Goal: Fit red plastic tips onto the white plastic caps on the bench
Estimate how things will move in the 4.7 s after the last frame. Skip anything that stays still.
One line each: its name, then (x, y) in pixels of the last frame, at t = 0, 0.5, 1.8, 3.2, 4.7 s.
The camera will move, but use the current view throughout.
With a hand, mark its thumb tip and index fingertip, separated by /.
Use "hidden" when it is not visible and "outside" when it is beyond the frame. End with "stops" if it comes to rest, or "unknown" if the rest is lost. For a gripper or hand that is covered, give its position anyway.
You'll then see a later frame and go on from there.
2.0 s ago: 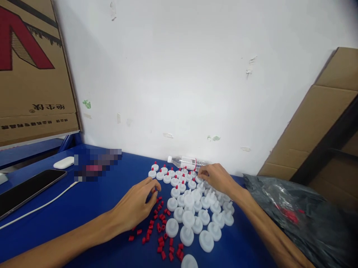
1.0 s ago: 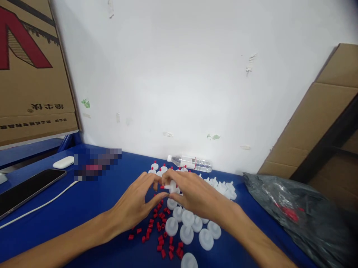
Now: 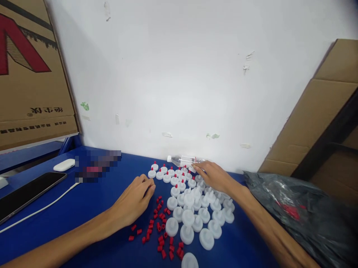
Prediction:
left hand: (156, 184)/(153, 195) (162, 189)/(160, 199) (162, 189)/(154, 203) (156, 187)/(160, 187) (161, 189)/(153, 199)
right hand: (195, 167)/(193, 170) (194, 170)/(193, 175) (165, 202)/(162, 196) (187, 174)/(187, 173) (166, 190)/(161, 196)

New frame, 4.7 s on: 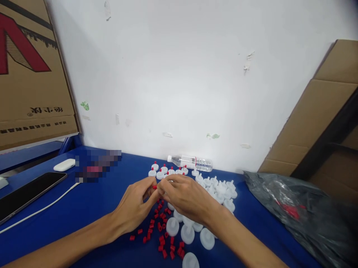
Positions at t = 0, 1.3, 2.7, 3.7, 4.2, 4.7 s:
left hand: (161, 188)/(153, 198) (158, 184)/(160, 187) (161, 189)/(158, 198) (156, 184)/(162, 183) (159, 190)/(166, 187) (162, 188)/(167, 187)
right hand: (166, 190)/(162, 195) (191, 170)/(193, 179) (167, 198)/(165, 192) (182, 181)/(183, 183) (176, 188)/(178, 189) (170, 193)/(165, 185)

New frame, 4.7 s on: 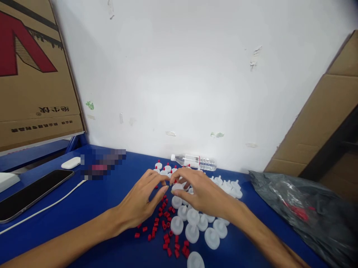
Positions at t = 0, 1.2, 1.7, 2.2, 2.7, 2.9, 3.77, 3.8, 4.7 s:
white plastic cap: hidden hidden hidden (175, 189) (189, 167) hidden hidden hidden hidden
left hand: (165, 187)/(170, 185) (164, 189)/(170, 189) (163, 183)/(169, 182) (166, 187)/(165, 196) (159, 174)/(153, 197) (164, 181)/(160, 192) (166, 192)/(171, 190) (166, 192)/(171, 190) (162, 183)/(160, 196)
right hand: (174, 192)/(169, 183) (178, 181)/(177, 180) (184, 174)/(184, 173) (169, 200)/(170, 192) (187, 172)/(184, 175) (188, 171)/(185, 171) (187, 163)/(191, 173) (186, 164)/(191, 174) (172, 190)/(163, 182)

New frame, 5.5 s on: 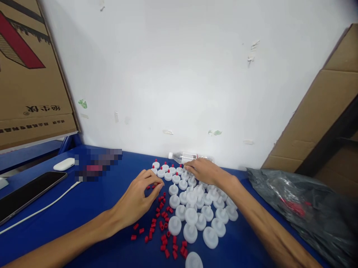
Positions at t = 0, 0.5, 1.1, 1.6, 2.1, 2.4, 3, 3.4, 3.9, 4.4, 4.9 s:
white plastic cap: hidden hidden (162, 179) (157, 175) (151, 170) (149, 167) (151, 172) (171, 160) (191, 148) (180, 167) hidden
left hand: (162, 183)/(165, 189) (163, 189)/(167, 186) (159, 178)/(157, 185) (150, 170)/(144, 187) (144, 165)/(135, 185) (142, 166)/(134, 186) (147, 169)/(145, 178) (151, 170)/(148, 180) (152, 170)/(145, 184) (158, 181)/(163, 181) (160, 184)/(161, 184)
right hand: (185, 167)/(190, 173) (176, 167)/(183, 176) (165, 180)/(157, 179) (162, 174)/(152, 180) (152, 174)/(149, 180) (153, 173)/(151, 179) (164, 173)/(152, 176) (163, 173)/(153, 177) (190, 151)/(186, 150) (179, 166)/(180, 173) (177, 174)/(177, 174)

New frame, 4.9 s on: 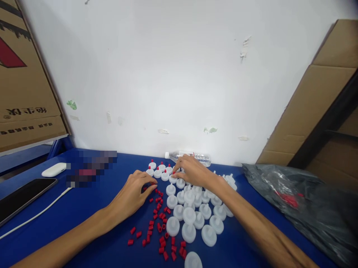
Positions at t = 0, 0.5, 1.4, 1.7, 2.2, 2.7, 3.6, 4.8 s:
white plastic cap: (173, 179) (162, 176) hidden hidden hidden hidden hidden hidden
left hand: (157, 185)/(158, 185) (155, 177)/(154, 182) (152, 178)/(155, 178) (152, 180)/(156, 179) (151, 175)/(155, 176) (153, 176)/(154, 177) (149, 175)/(151, 181) (146, 168)/(144, 182)
right hand: (174, 174)/(174, 174) (161, 178)/(159, 178) (171, 171)/(172, 171) (173, 174)/(174, 175) (164, 173)/(169, 182) (156, 181)/(148, 169) (164, 172)/(160, 177) (159, 176)/(149, 177)

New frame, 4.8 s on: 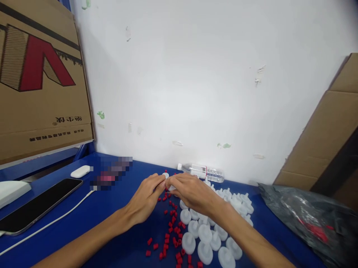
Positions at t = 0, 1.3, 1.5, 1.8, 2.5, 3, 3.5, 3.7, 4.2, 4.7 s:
white plastic cap: hidden (161, 184) (159, 183) (166, 177) (181, 170) hidden hidden hidden hidden hidden
white plastic cap: (171, 185) (171, 185) (171, 185) (171, 185) (171, 185) (171, 185) (171, 185) (171, 184) (169, 181) (176, 174)
left hand: (167, 179)/(163, 192) (162, 180)/(165, 179) (159, 179)/(160, 181) (164, 177)/(162, 179) (159, 170)/(153, 184) (164, 185)/(164, 186) (157, 179)/(159, 182) (158, 177)/(161, 176) (165, 181)/(163, 188) (162, 174)/(158, 189)
right hand: (177, 188)/(168, 187) (181, 169)/(183, 179) (178, 171)/(180, 179) (167, 188)/(164, 172) (182, 174)/(178, 170) (174, 183)/(171, 167) (169, 185)/(168, 183) (167, 187)/(169, 182) (168, 188)/(170, 180) (171, 181)/(172, 188)

